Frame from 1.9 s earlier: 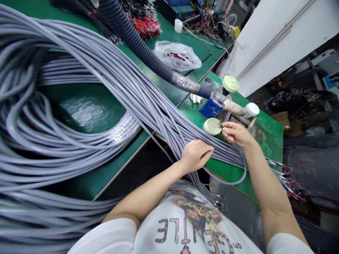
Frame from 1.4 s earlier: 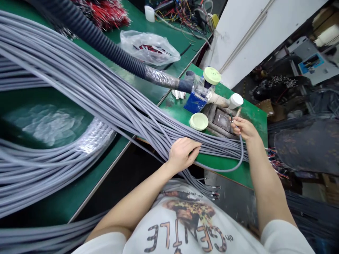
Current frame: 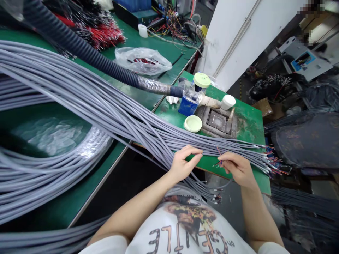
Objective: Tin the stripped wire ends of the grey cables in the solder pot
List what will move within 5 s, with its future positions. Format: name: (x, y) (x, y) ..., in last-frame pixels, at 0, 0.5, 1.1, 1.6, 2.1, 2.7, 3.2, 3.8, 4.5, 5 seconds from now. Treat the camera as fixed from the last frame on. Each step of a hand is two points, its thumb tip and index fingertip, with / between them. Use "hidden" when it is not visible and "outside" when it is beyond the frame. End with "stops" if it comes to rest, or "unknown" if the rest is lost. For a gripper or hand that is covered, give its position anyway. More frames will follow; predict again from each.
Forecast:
grey cable with stripped wire ends: (226, 185) (220, 189) (216, 189) (215, 191) (215, 189) (218, 190) (217, 187) (222, 167) (229, 164) (229, 164)
left hand: (200, 155)/(203, 154) (211, 161)/(209, 155) (207, 152)/(204, 157) (208, 152)/(204, 158) (209, 156)/(206, 156) (207, 155)/(207, 153) (206, 151)/(204, 152) (196, 150)/(199, 147) (196, 152)/(200, 150) (197, 152)/(200, 151)
right hand: (225, 161)/(218, 160) (216, 161)/(213, 156) (209, 161)/(208, 153) (209, 163)/(208, 156) (211, 156)/(212, 158) (212, 158)/(212, 160) (207, 155)/(210, 154) (197, 122)/(198, 123) (223, 119)/(223, 119) (222, 121)/(223, 121)

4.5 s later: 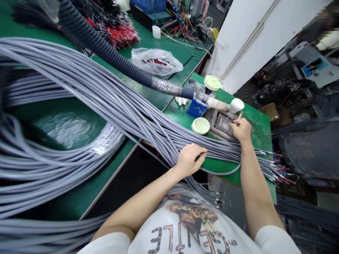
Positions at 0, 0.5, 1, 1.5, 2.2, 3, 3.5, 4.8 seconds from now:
grey cable with stripped wire ends: (235, 169) (234, 169) (236, 169) (228, 191) (224, 195) (226, 198) (226, 198) (226, 193)
left hand: (204, 155)/(208, 153) (204, 155)/(208, 154) (204, 156)/(208, 154) (215, 152)/(215, 150) (218, 153)/(212, 159) (220, 155)/(213, 162) (220, 155)/(215, 157) (215, 155)/(214, 153)
right hand: (231, 123)/(231, 124) (229, 125)/(230, 125) (230, 125)/(231, 125) (219, 152)/(222, 135) (214, 159)/(216, 141) (219, 159)/(216, 154) (221, 158)/(218, 162) (221, 160)/(221, 165)

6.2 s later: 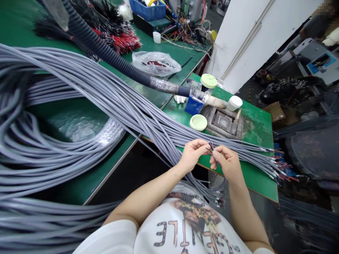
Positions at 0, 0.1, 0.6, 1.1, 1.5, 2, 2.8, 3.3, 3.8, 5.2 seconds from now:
grey cable with stripped wire ends: (220, 183) (220, 183) (221, 183) (227, 172) (225, 168) (225, 166) (236, 165) (236, 165) hidden hidden
left hand: (210, 146)/(208, 147) (209, 146)/(208, 147) (212, 147)/(211, 150) (203, 138)/(202, 133) (196, 142)/(200, 138) (196, 143)/(201, 140) (198, 144)/(202, 142) (197, 144)/(201, 142) (215, 159)/(218, 156) (228, 166)/(224, 166)
right hand: (214, 151)/(213, 157) (214, 151)/(213, 156) (211, 150)/(213, 148) (212, 127)/(214, 131) (202, 120)/(206, 123) (207, 118)/(211, 121) (228, 120)/(232, 126) (231, 120)/(234, 124) unknown

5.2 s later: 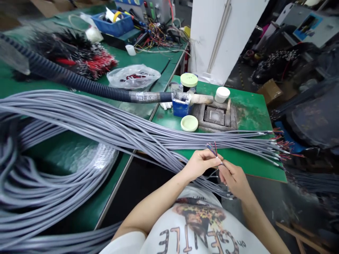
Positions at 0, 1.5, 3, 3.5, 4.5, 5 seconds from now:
grey cable with stripped wire ends: (227, 176) (218, 169) (225, 179) (224, 177) (229, 150) (237, 146)
left hand: (221, 161)/(219, 161) (212, 150)/(209, 150) (207, 149)/(205, 146) (197, 144)/(199, 142) (192, 148)/(196, 146) (194, 149)/(197, 147)
right hand: (220, 167)/(220, 177) (213, 162)/(211, 167) (211, 145)/(210, 149) (201, 133)/(202, 137) (199, 115)/(201, 118) (222, 113)/(224, 117)

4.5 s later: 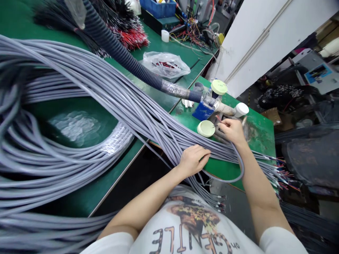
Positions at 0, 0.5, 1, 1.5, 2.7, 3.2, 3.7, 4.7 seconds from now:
grey cable with stripped wire ends: (242, 168) (244, 165) (242, 165) (242, 165) (250, 200) (241, 197) (233, 206) (218, 190)
left hand: (209, 156)/(212, 154) (209, 158)/(212, 156) (209, 158)/(212, 156) (209, 158)/(212, 156) (237, 159)/(238, 156) (239, 166)/(241, 172) (238, 183)/(240, 187) (216, 163)/(217, 164)
right hand: (220, 125)/(220, 128) (238, 128)/(237, 132) (236, 130)/(235, 132) (236, 130)/(235, 132) (241, 163)/(237, 153) (237, 171)/(234, 156) (242, 168)/(241, 167) (226, 155)/(223, 156)

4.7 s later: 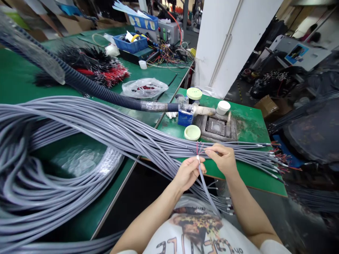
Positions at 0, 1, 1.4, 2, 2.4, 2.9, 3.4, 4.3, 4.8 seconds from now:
grey cable with stripped wire ends: (205, 186) (212, 179) (208, 175) (242, 142) (231, 129) (229, 127) (246, 124) (244, 126) (236, 172)
left hand: (198, 160)/(203, 161) (203, 160)/(206, 159) (197, 155)/(200, 153) (187, 151)/(189, 147) (184, 149)/(186, 146) (185, 149)/(187, 147) (184, 150)/(186, 147) (185, 150)/(187, 147) (203, 150)/(209, 151)
right hand: (207, 151)/(205, 152) (202, 145)/(203, 150) (210, 154)/(204, 150) (218, 128)/(213, 126) (206, 120)/(204, 121) (204, 120)/(202, 121) (230, 115)/(227, 116) (232, 118)/(229, 119) (225, 167)/(222, 160)

